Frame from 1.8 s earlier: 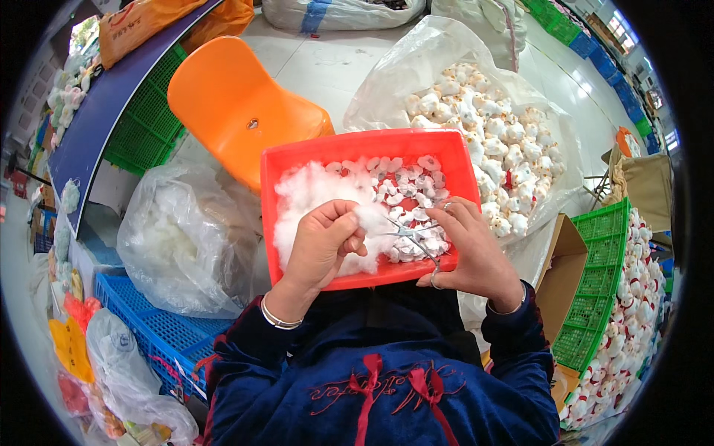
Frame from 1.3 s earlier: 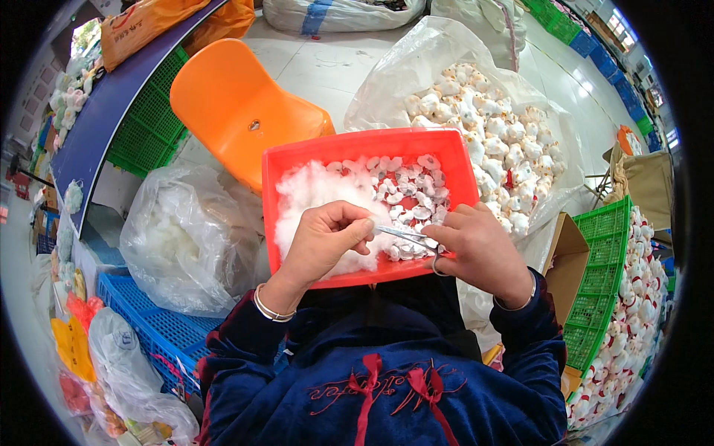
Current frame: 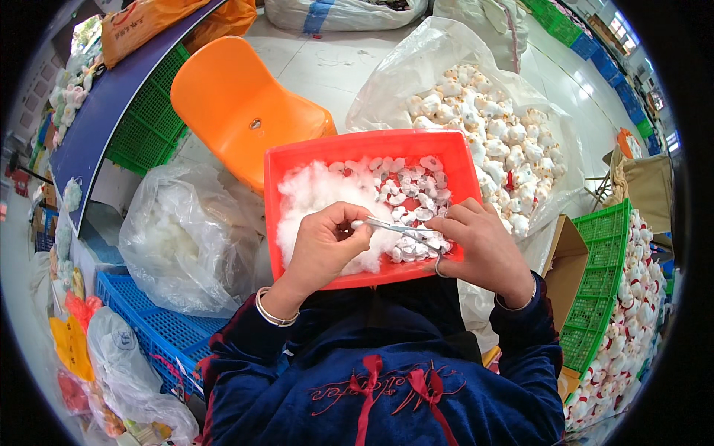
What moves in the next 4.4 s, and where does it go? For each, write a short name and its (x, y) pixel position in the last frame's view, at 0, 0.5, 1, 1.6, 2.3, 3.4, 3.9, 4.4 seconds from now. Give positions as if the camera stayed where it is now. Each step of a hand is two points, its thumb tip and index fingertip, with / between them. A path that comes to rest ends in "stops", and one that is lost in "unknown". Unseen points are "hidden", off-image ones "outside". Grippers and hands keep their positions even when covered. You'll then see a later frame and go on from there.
metal forceps: (404, 231) (406, 237) (383, 250) (385, 227) (386, 224) (405, 231) (403, 224) (404, 230)
small white fabric toy part: (358, 224) (361, 221) (364, 212) (367, 195) (356, 197) (366, 218) stops
left hand: (366, 231)/(368, 220) (362, 227)/(369, 213) (362, 213)/(363, 197) (361, 207)/(361, 195) (354, 208)/(349, 196) (366, 221)/(371, 213) (364, 221)/(366, 208) (366, 217)/(373, 208)
right hand: (438, 266)/(431, 226) (440, 269)/(437, 247) (379, 293)/(378, 298) (386, 268)/(393, 243) (402, 267)/(412, 239) (436, 261)/(433, 234) (438, 257)/(438, 225) (430, 262)/(430, 236)

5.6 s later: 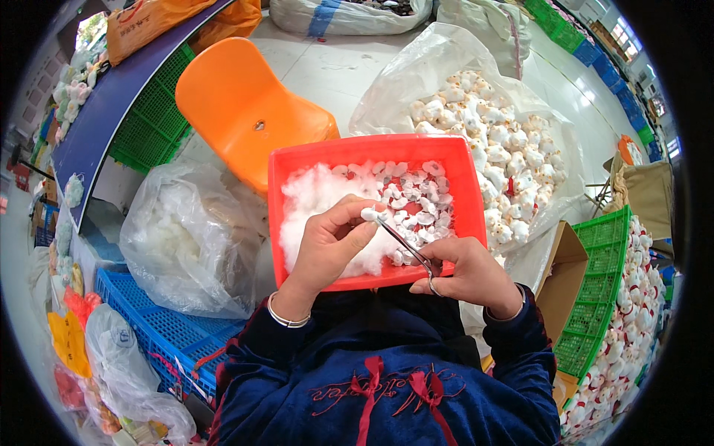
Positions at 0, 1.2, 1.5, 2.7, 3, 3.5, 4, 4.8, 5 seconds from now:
metal forceps: (405, 242) (402, 234) (405, 236) (398, 240) (392, 246) (398, 241) (431, 220) (495, 188) (513, 179)
small white fabric toy part: (369, 214) (368, 207) (371, 213) (364, 219) (363, 217) (368, 219) (382, 228) hidden hidden
left hand: (373, 225)/(384, 206) (375, 219)/(383, 206) (367, 227)/(375, 207) (359, 218)/(360, 214) (362, 221)/(360, 214) (356, 218)/(360, 206) (375, 224)/(380, 218) (396, 192)/(398, 181) (399, 222)/(397, 218)
right hand: (413, 291)/(419, 265) (417, 274)/(421, 248) (424, 270)/(426, 249) (423, 277)/(426, 244) (400, 294)/(413, 275) (407, 278)/(415, 259) (422, 256)/(427, 237) (479, 209)/(475, 182) (489, 210)/(492, 179)

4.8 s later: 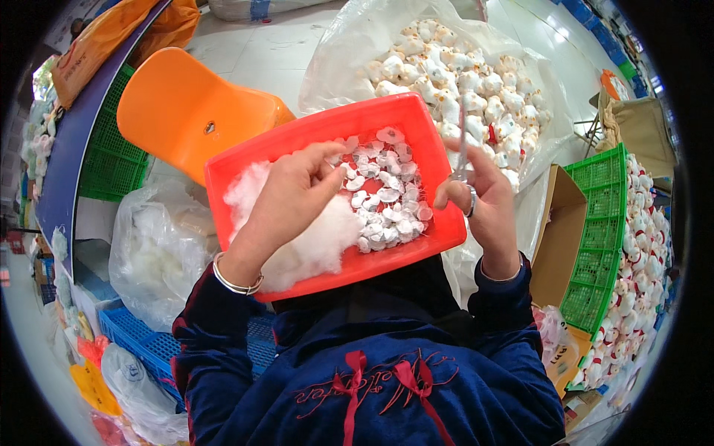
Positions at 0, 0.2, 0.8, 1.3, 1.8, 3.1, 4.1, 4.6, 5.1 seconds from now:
metal forceps: (463, 151) (484, 136) (445, 183) (408, 173) (367, 211) (367, 227) (372, 236) (378, 243) (381, 255)
small white fabric toy part: hidden hidden (391, 200) (375, 215) (326, 209) (320, 223) (332, 228) (339, 237) (340, 254)
left hand: (343, 175)/(346, 161) (358, 205)/(358, 200) (384, 205)/(382, 200) (362, 214)/(370, 208) (309, 204)/(320, 206) (304, 213)/(311, 213) (317, 220)/(322, 221) (320, 229)/(325, 226) (323, 252)/(327, 244)
right hand: (443, 182)/(439, 146) (458, 180)/(459, 139) (423, 204)/(428, 181) (382, 225)/(384, 207) (390, 247)/(387, 216) (408, 255)/(401, 232) (394, 286)/(402, 251) (405, 293)/(399, 251) (408, 301)/(393, 262)

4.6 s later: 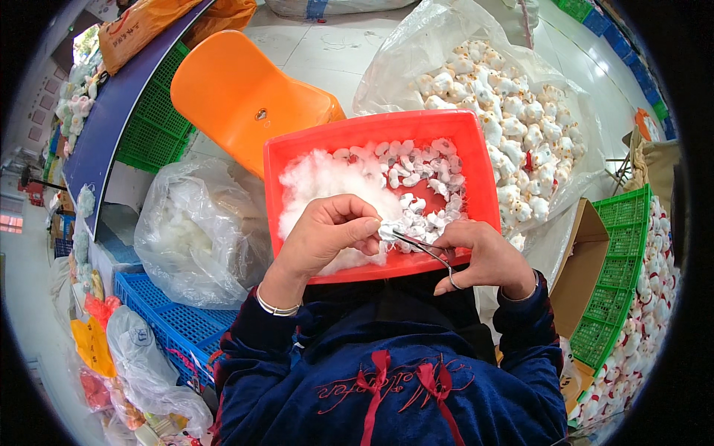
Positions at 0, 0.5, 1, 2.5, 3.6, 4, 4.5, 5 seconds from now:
metal forceps: (419, 244) (421, 256) (426, 244) (438, 234) (421, 240) (420, 240) (426, 254) (426, 255)
small white fabric toy part: (387, 232) (388, 247) (397, 236) (390, 213) (389, 219) (390, 219) (392, 242) (389, 244)
left hand: (371, 222)/(375, 220) (373, 243)/(377, 236) (392, 237)/(392, 235) (389, 211)/(393, 211) (380, 213)/(393, 215) (377, 213)/(391, 214) (377, 237)/(393, 233) (379, 241)/(389, 242)
right hand: (438, 295)/(437, 254) (440, 302)/(431, 264) (442, 282)/(448, 257) (467, 263)/(475, 239) (438, 279)/(448, 257) (430, 286)/(442, 260) (443, 305)/(435, 262) (441, 302)/(438, 268)

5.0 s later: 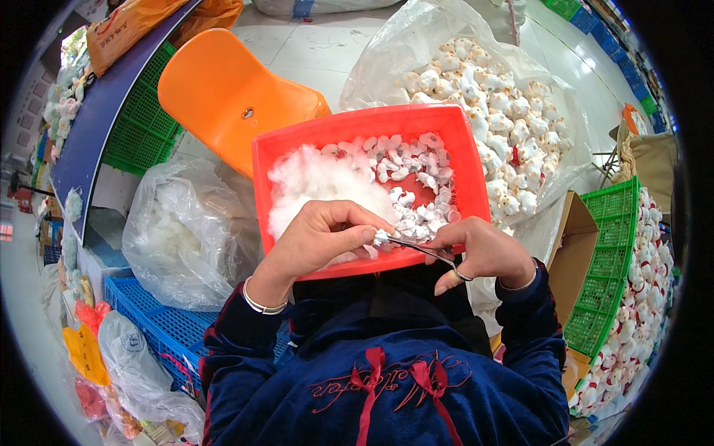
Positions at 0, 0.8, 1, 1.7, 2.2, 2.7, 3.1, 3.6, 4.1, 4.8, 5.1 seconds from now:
metal forceps: (417, 248) (420, 250) (420, 248) (428, 232) (430, 231) (431, 215) (414, 224) (408, 213) (426, 194) (386, 216) (396, 215)
small white fabric toy part: (380, 237) (379, 236) (371, 235) (384, 215) (385, 214) (381, 204) (377, 197) (368, 197) (360, 172) (348, 236) (343, 244)
large wad of white stuffing: (319, 188) (319, 188) (319, 188) (319, 188) (319, 188) (319, 188) (319, 188) (319, 188) (319, 188) (328, 197) (412, 150)
left hand: (371, 234)/(381, 235) (377, 243)/(375, 239) (376, 245)/(376, 244) (382, 233)/(402, 197) (371, 218)/(382, 209) (370, 210)/(375, 201) (370, 200)/(376, 195) (368, 206)/(371, 203) (357, 185)/(366, 182) (348, 239)/(342, 240) (341, 246)/(338, 244)
right hand: (435, 294)/(430, 261) (437, 288)/(450, 269) (438, 286)/(449, 267) (453, 274)/(471, 257) (452, 273)/(474, 251) (442, 257)/(454, 224) (414, 272)/(435, 255) (422, 252)/(440, 236) (458, 233)/(453, 201) (422, 219)/(415, 204) (485, 223)/(467, 192)

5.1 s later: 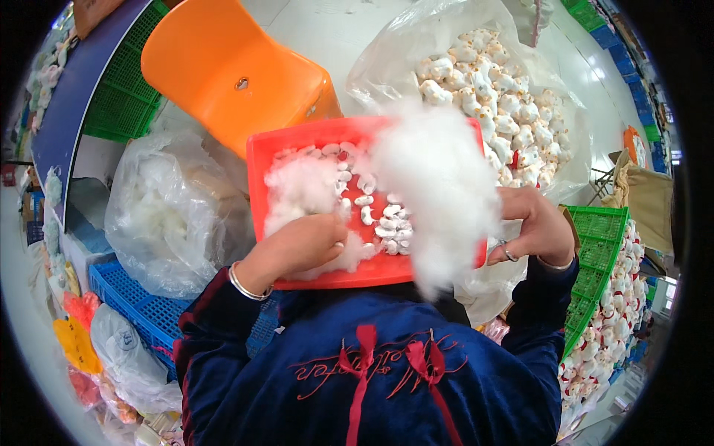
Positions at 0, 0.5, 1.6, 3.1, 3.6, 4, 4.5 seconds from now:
metal forceps: (397, 226) (419, 234) hidden (408, 188) (416, 207) (420, 217) (413, 196)
small white fabric toy part: (339, 244) (400, 194) (282, 131) (348, 167) (372, 191) (376, 198) (359, 185)
large wad of white stuffing: (437, 190) (338, 249) stops
small tuft of white stuffing: hidden hidden (311, 193) (366, 177) (373, 206) (377, 211) (369, 191)
left hand: (337, 247)/(333, 243) (382, 184)/(392, 188) (266, 139)/(287, 138) (349, 176)/(360, 165) (363, 194)/(374, 187) (364, 206)/(376, 194) (360, 189)/(364, 186)
right hand: (486, 261)/(476, 228) (435, 254)/(429, 231) (401, 259)/(404, 219) (437, 227)/(440, 198) (442, 238)/(441, 210) (445, 249)/(445, 222) (450, 230)/(451, 182)

